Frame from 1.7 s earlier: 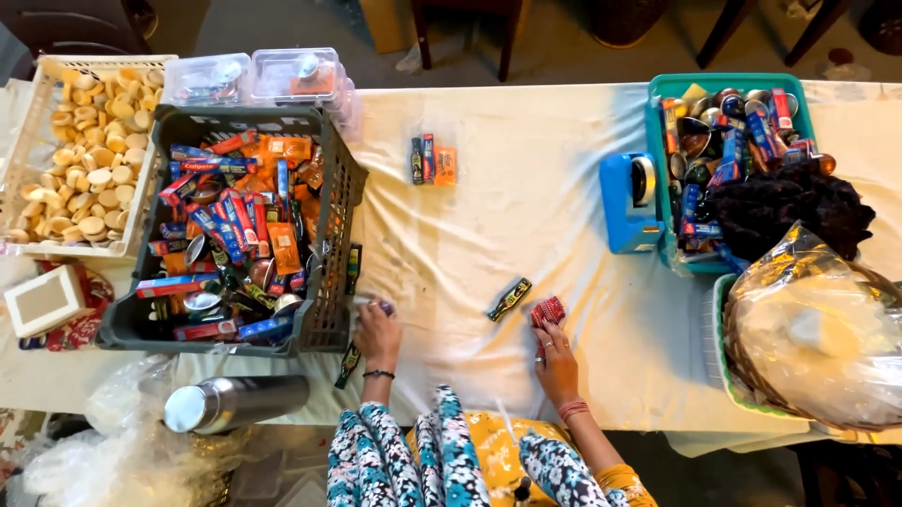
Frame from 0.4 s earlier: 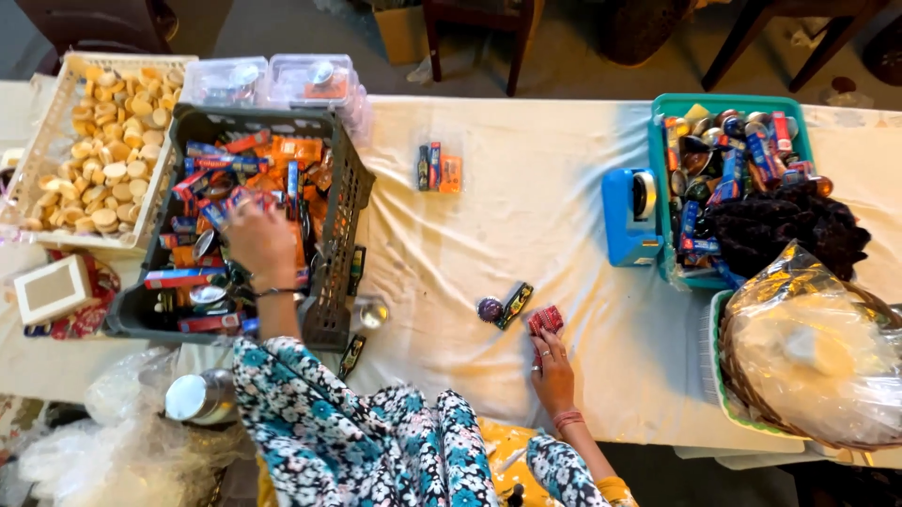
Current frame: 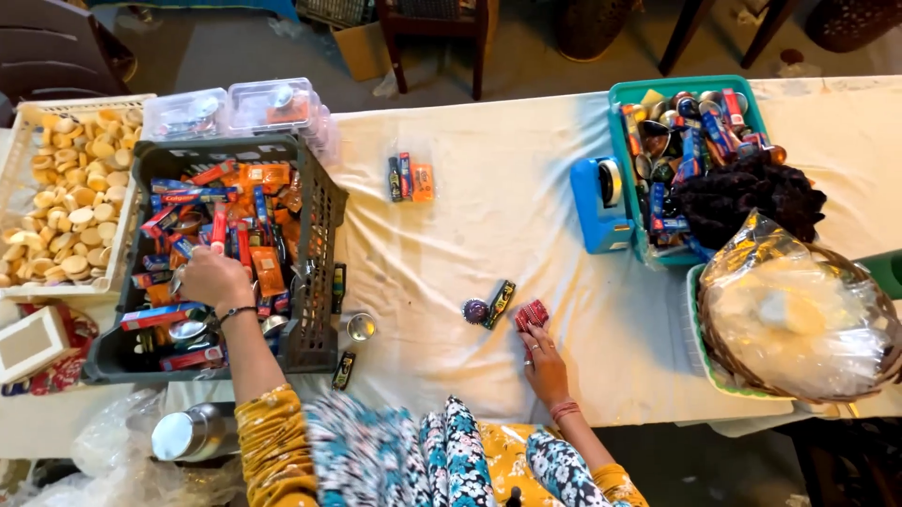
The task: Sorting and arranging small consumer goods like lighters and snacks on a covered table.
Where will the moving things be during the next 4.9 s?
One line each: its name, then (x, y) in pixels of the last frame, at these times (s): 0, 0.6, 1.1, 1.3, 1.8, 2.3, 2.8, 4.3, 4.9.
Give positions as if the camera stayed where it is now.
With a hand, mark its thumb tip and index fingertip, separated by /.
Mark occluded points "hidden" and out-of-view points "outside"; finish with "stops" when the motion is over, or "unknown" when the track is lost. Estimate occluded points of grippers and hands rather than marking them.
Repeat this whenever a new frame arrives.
red patterned cloth: (531, 315) (534, 319) (534, 322) (531, 325) (530, 316) (459, 314) (485, 302) (482, 339) (518, 321)
red and blue small box: (218, 230) (445, 278) (453, 285) (448, 282) (456, 292) (473, 287) (480, 329) (476, 297) (450, 312)
left hand: (220, 249)/(210, 256) (452, 309)/(442, 307) (428, 317)/(398, 297) (485, 312)/(454, 285) (458, 304)/(448, 301) (460, 323)/(465, 307) (475, 333)/(477, 321) (485, 334)/(478, 312) (473, 326)/(472, 315)
right hand: (532, 360)/(521, 331) (534, 363)/(525, 337) (533, 365)/(525, 338) (530, 367)/(522, 340) (536, 320)/(532, 308) (472, 329)/(462, 310) (488, 331)/(480, 299) (499, 336)/(493, 321) (549, 310)/(538, 301)

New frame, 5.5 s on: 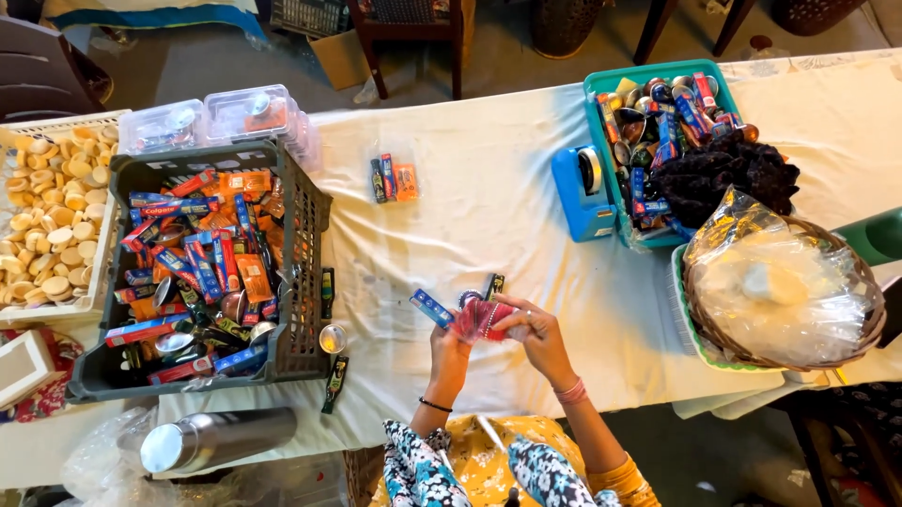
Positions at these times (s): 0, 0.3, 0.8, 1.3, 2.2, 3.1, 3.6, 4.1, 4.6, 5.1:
red patterned cloth: (485, 320) (493, 332) (498, 336) (503, 325) (494, 275) (482, 283) (475, 297) (457, 305) (461, 321) (491, 290)
red and blue small box: (433, 310) (430, 313) (481, 327) (497, 341) (491, 299) (478, 303) (470, 314) (465, 283) (448, 309) (465, 316)
left hand: (463, 319)/(461, 315) (462, 319)/(454, 314) (489, 349)/(479, 322) (506, 361)/(499, 343) (481, 325)/(480, 309) (468, 320)/(470, 318) (460, 322)/(471, 322) (454, 320)/(465, 321) (434, 306)/(434, 293) (454, 327)/(448, 310)
right hand: (514, 331)/(498, 329) (504, 333)/(496, 315) (499, 332)/(497, 319) (510, 323)/(508, 309) (508, 274)/(486, 268) (494, 279)/(476, 279) (488, 287)/(467, 294) (474, 299)/(461, 300) (456, 325)/(452, 310) (489, 287)/(485, 281)

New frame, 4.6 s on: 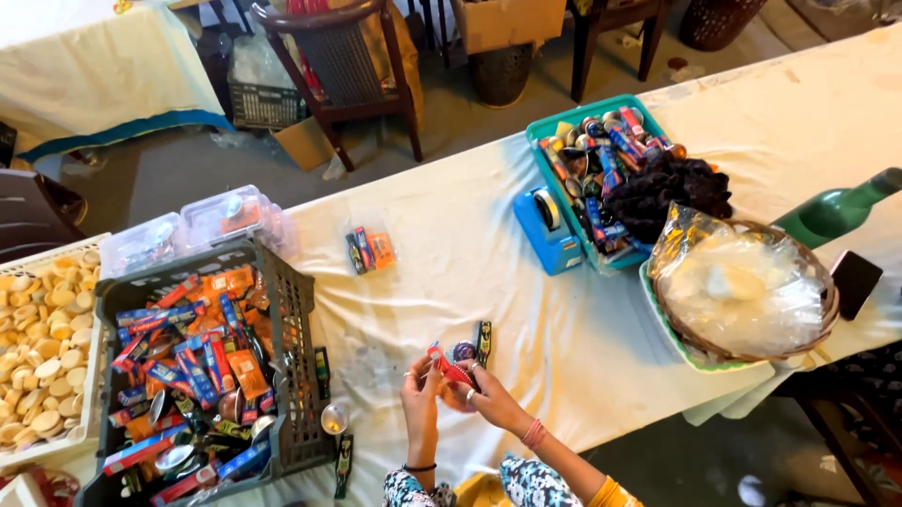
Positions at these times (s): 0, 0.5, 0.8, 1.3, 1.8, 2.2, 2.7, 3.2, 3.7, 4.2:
red patterned cloth: (464, 376) (487, 339) (505, 331) (488, 331) (458, 360) (459, 356) (478, 336) (482, 340) (474, 358) (470, 375)
red and blue small box: (448, 366) (466, 369) (471, 360) (476, 370) (459, 346) (461, 350) (479, 367) (474, 353) (466, 337) hidden
left hand: (434, 365)/(432, 352) (457, 383)/(449, 366) (462, 385)/(455, 368) (469, 391)/(466, 376) (462, 379)/(457, 376) (464, 381)/(466, 380) (472, 393)/(485, 392) (464, 381)/(487, 392) (461, 363)/(479, 374) (449, 372)/(478, 378)
right hand: (459, 382)/(453, 367) (485, 337)/(479, 331) (515, 329)/(500, 324) (499, 326)/(484, 334) (467, 354)/(455, 354) (467, 357)/(461, 361) (478, 333)/(465, 347) (485, 330)/(466, 345) (479, 334)/(464, 342) (468, 379)/(464, 367)

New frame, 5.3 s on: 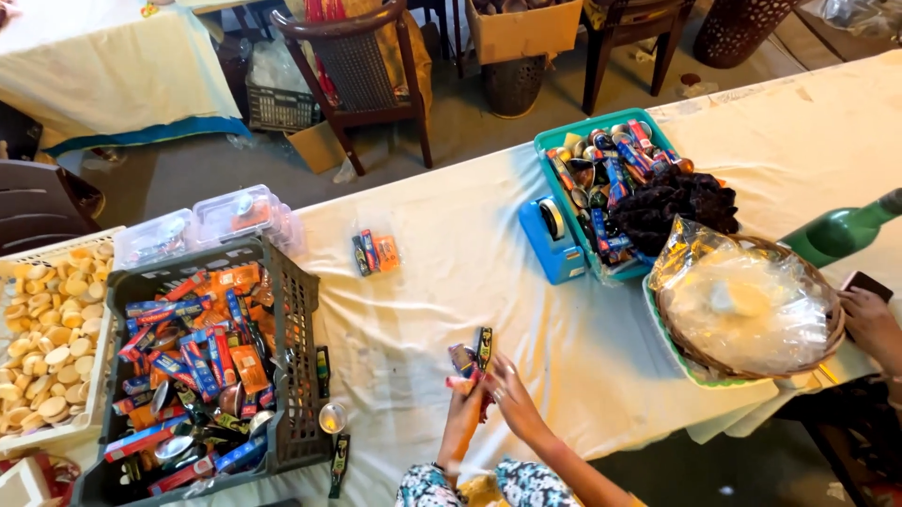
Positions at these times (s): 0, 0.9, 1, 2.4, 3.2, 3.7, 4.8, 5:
red patterned cloth: (465, 386) (483, 355) (484, 359) (461, 353) (499, 349) (460, 363) (576, 347) (562, 350)
red and blue small box: (464, 363) (488, 383) (494, 394) (458, 354) (485, 368) (475, 340) (550, 329) (550, 329)
left hand: (480, 379)/(487, 386) (507, 410)/(463, 361) (499, 414)/(462, 364) (464, 370)/(450, 370) (467, 372)/(468, 372) (464, 361)/(466, 355) (499, 363)/(473, 326) (482, 364)/(469, 340)
right hand: (488, 378)/(492, 359) (487, 316)/(478, 318) (470, 332)/(470, 327) (468, 355)/(456, 350) (503, 333)/(491, 330) (478, 362)/(471, 355) (578, 348)/(570, 336) (566, 348)/(563, 341)

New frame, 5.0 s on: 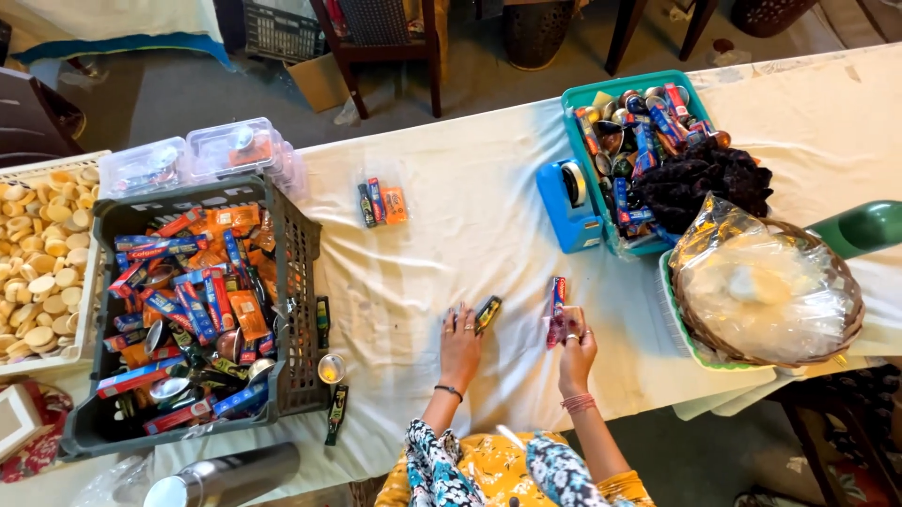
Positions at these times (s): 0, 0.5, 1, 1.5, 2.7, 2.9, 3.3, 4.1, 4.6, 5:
red patterned cloth: (567, 325) (466, 347) (479, 323) (516, 323) (480, 328) (500, 321) (519, 330) (476, 347) (519, 312) (486, 313)
black and yellow small box: (488, 314) (469, 314) (489, 346) (514, 353) (505, 329) (509, 356) (512, 360) (476, 315) (505, 345) (478, 348)
left hand: (483, 332)/(473, 308) (478, 356)/(482, 358) (495, 359)/(484, 364) (509, 365)/(502, 375) (507, 350)/(499, 361) (516, 378)/(496, 378) (514, 383)/(497, 383) (497, 350)/(482, 322) (505, 357)/(497, 344) (487, 354)/(482, 349)
right hand: (571, 324)/(569, 316) (475, 346)/(463, 334) (494, 312)/(494, 302) (525, 305)/(515, 298) (514, 320)/(501, 315) (533, 311)/(512, 303) (530, 320)/(517, 320) (500, 336)/(483, 329) (517, 305)/(509, 306) (492, 349)/(480, 320)

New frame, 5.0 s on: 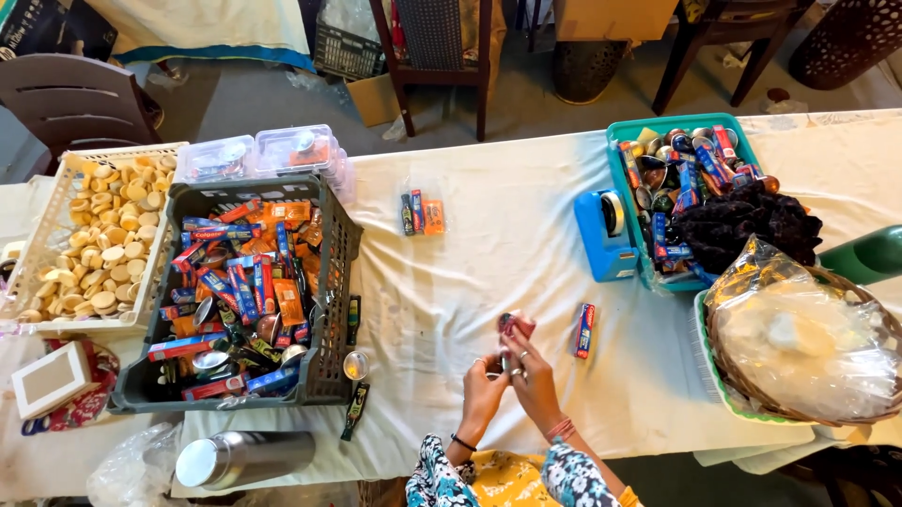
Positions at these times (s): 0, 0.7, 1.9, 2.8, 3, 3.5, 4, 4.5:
red patterned cloth: (516, 327) (523, 339) (480, 346) (483, 348) (482, 348) (483, 345) (477, 352) (491, 362)
black and yellow small box: (506, 359) (536, 339) (600, 367) stops
purple round tin: (475, 396) (475, 396) (469, 366) (475, 368) (476, 368) (478, 365) stops
left hand: (512, 369)/(508, 363) (535, 384)/(523, 361) (447, 340)/(475, 339) (455, 343)/(487, 339) (454, 343)/(483, 334) (463, 345)/(486, 341) (477, 357)/(486, 353) (473, 355)/(473, 347)
right hand: (518, 363)/(509, 333) (541, 331)/(540, 315) (484, 376)/(475, 350) (494, 377)/(481, 350) (499, 381)/(487, 346) (493, 381)/(474, 350) (488, 363)/(485, 344) (495, 364)/(495, 362)

